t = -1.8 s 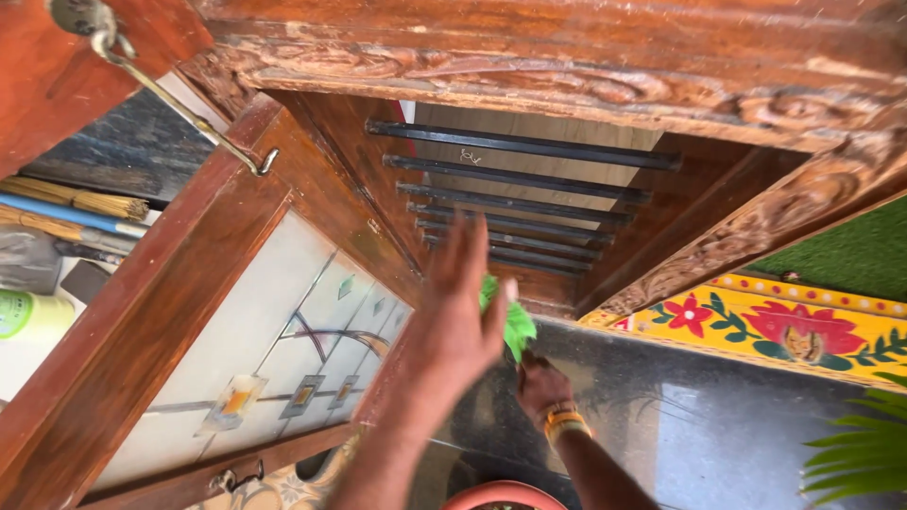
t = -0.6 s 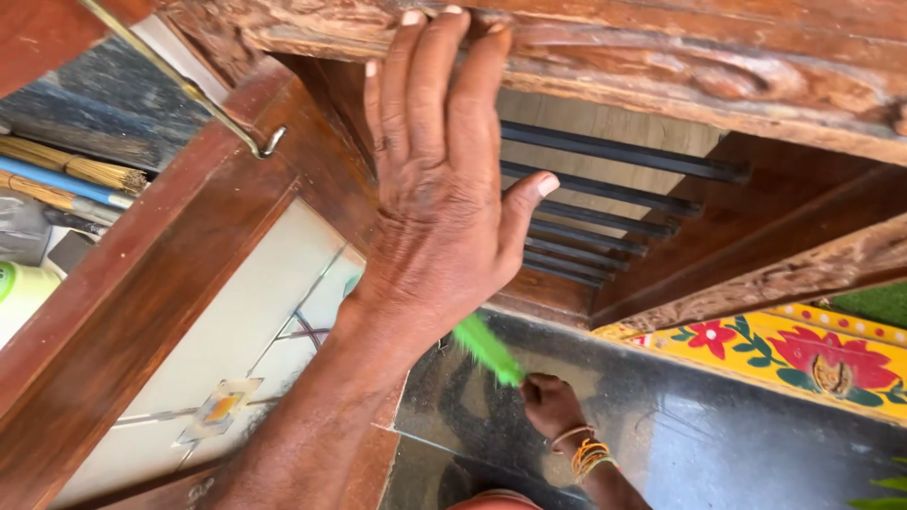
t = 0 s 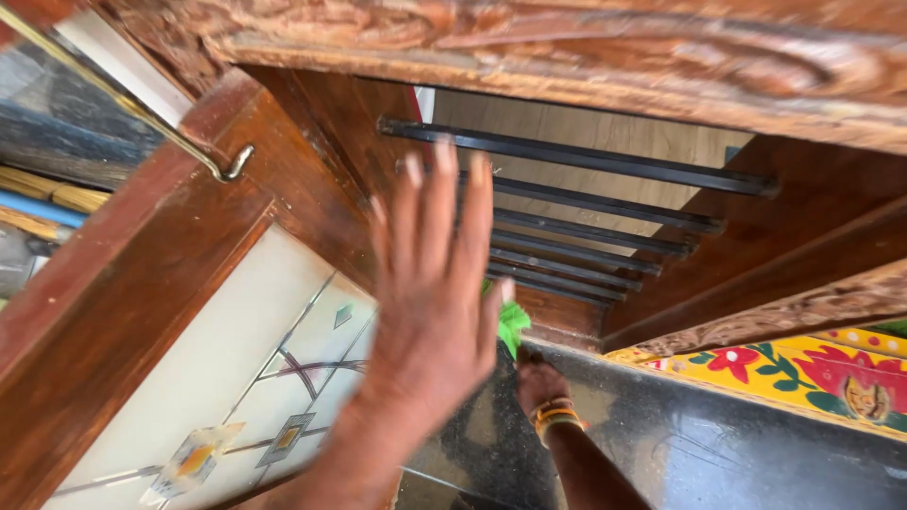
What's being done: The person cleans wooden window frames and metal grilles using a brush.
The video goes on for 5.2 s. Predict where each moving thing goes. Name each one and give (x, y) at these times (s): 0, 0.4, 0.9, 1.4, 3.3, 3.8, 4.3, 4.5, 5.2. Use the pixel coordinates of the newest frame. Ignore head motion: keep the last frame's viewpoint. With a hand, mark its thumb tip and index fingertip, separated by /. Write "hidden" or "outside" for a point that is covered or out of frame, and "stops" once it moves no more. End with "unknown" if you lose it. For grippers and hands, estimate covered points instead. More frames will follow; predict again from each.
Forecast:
green hand brush: (512, 324) (531, 305) (571, 357) (536, 395) hidden hidden hidden hidden outside
left hand: (507, 278)/(469, 173) (524, 376)/(517, 369) (562, 422)/(560, 403) (581, 493)/(577, 475) unknown
right hand: (523, 380)/(520, 350) (529, 367)/(537, 351) (558, 402)/(558, 402) (560, 477)/(561, 472) unknown

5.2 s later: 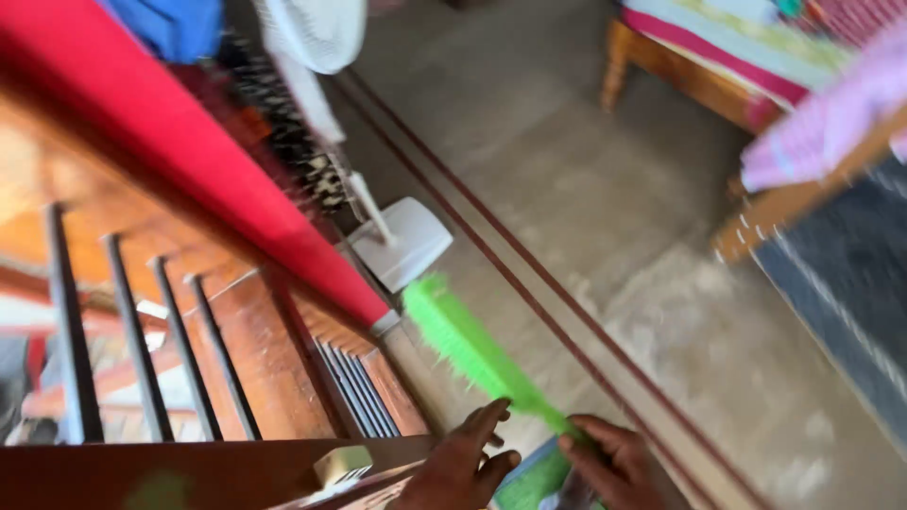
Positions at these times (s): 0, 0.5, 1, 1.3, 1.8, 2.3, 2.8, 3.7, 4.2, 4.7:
green hand brush: (493, 368) (446, 348) (459, 328) (475, 353) (521, 380) (501, 375) (573, 501) (553, 498) (562, 503) (525, 414)
left hand: (516, 450)/(506, 397) (508, 349)/(458, 316) (520, 329)/(494, 305) (535, 350)/(501, 341) (569, 363)/(558, 367) (559, 356)/(539, 371) (610, 452)/(591, 460) (588, 464)/(566, 470) (598, 456)/(582, 458) (574, 392)/(559, 392)
right hand: (570, 436)/(563, 430) (524, 342)/(521, 345) (521, 315)/(510, 313) (517, 338)/(508, 338) (534, 369)/(535, 378) (532, 374)/(524, 379) (600, 459)/(591, 463) (571, 469)/(576, 475) (590, 462)/(587, 464) (565, 395)/(553, 398)

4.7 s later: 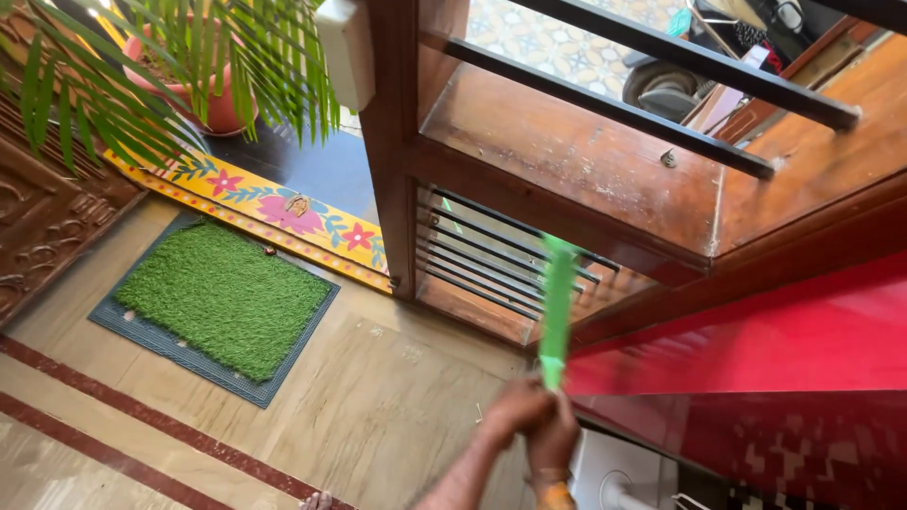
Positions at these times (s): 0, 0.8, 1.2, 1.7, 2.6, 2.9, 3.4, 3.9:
green hand brush: (556, 329) (505, 292) (513, 343) (487, 298) (510, 328) (529, 319) (542, 441) (515, 333)
left hand: (550, 395)/(554, 388) (502, 342)/(508, 344) (522, 400)/(530, 400) (510, 348)/(515, 349) (524, 386)/(521, 382) (540, 376)/(540, 375) (574, 484)/(569, 481) (532, 381)/(532, 377)
right hand: (543, 404)/(546, 390) (504, 345)/(498, 349) (517, 402)/(515, 399) (497, 362)/(500, 349) (518, 386)/(514, 387) (533, 375)/(529, 375) (558, 460)/(553, 464) (523, 378)/(518, 385)

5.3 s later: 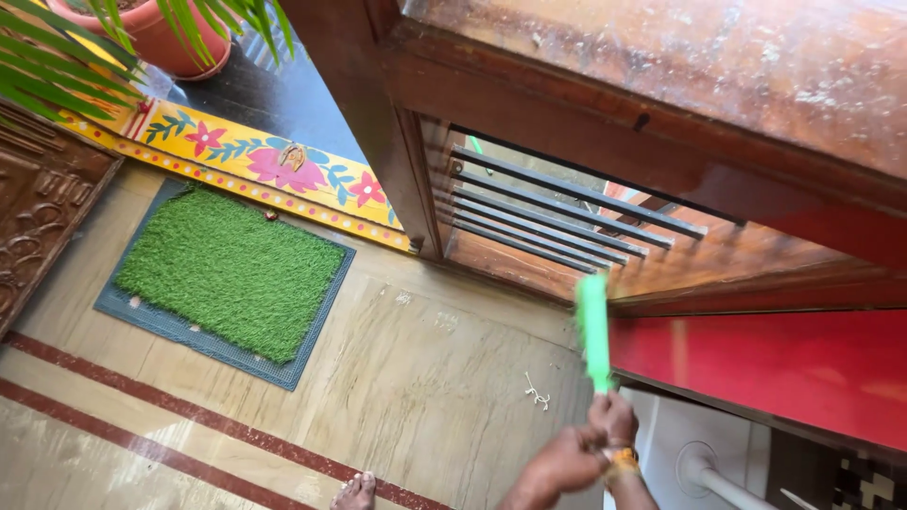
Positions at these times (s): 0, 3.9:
green hand brush: (595, 347) (662, 324)
left hand: (611, 454)/(610, 441) (196, 367)/(313, 338)
right hand: (597, 391)/(594, 401) (652, 436)/(647, 425)

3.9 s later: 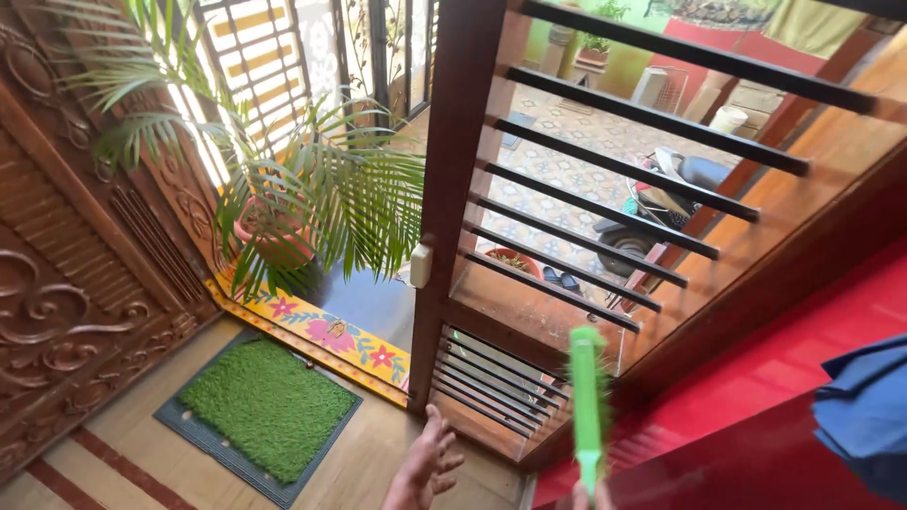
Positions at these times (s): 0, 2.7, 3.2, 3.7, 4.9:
green hand brush: (587, 422) hidden outside hidden hidden

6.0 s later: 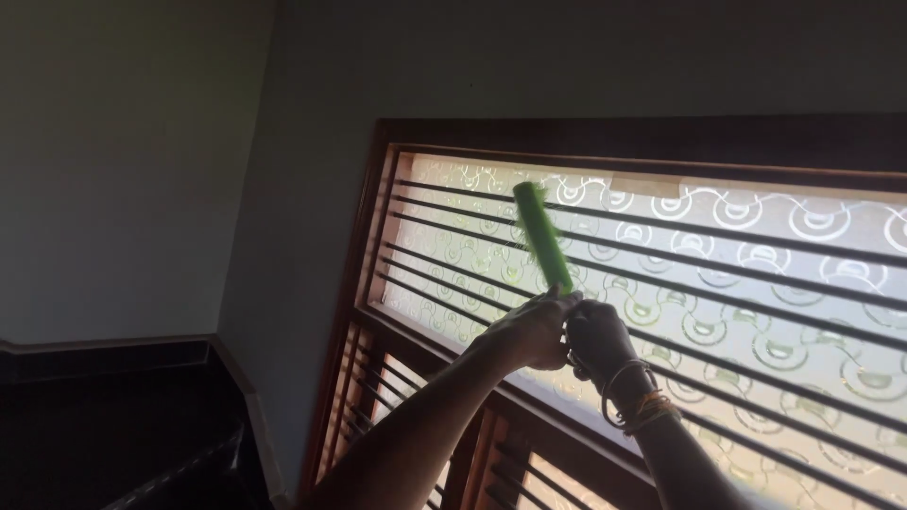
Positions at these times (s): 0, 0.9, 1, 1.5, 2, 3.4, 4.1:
green hand brush: (550, 259) (431, 220) (429, 229) (458, 269) (732, 403) (459, 269) (629, 348)
left hand: (565, 348)/(574, 289) (429, 266)/(427, 206) (430, 263)/(425, 203) (458, 291)/(436, 243) (717, 426)/(694, 336) (441, 269)/(437, 234) (592, 343)/(594, 302)
right hand: (574, 313)/(563, 324) (447, 261)/(453, 272) (443, 271)/(449, 284) (485, 295)/(493, 309) outside (491, 300)/(505, 313) (699, 410)/(714, 430)

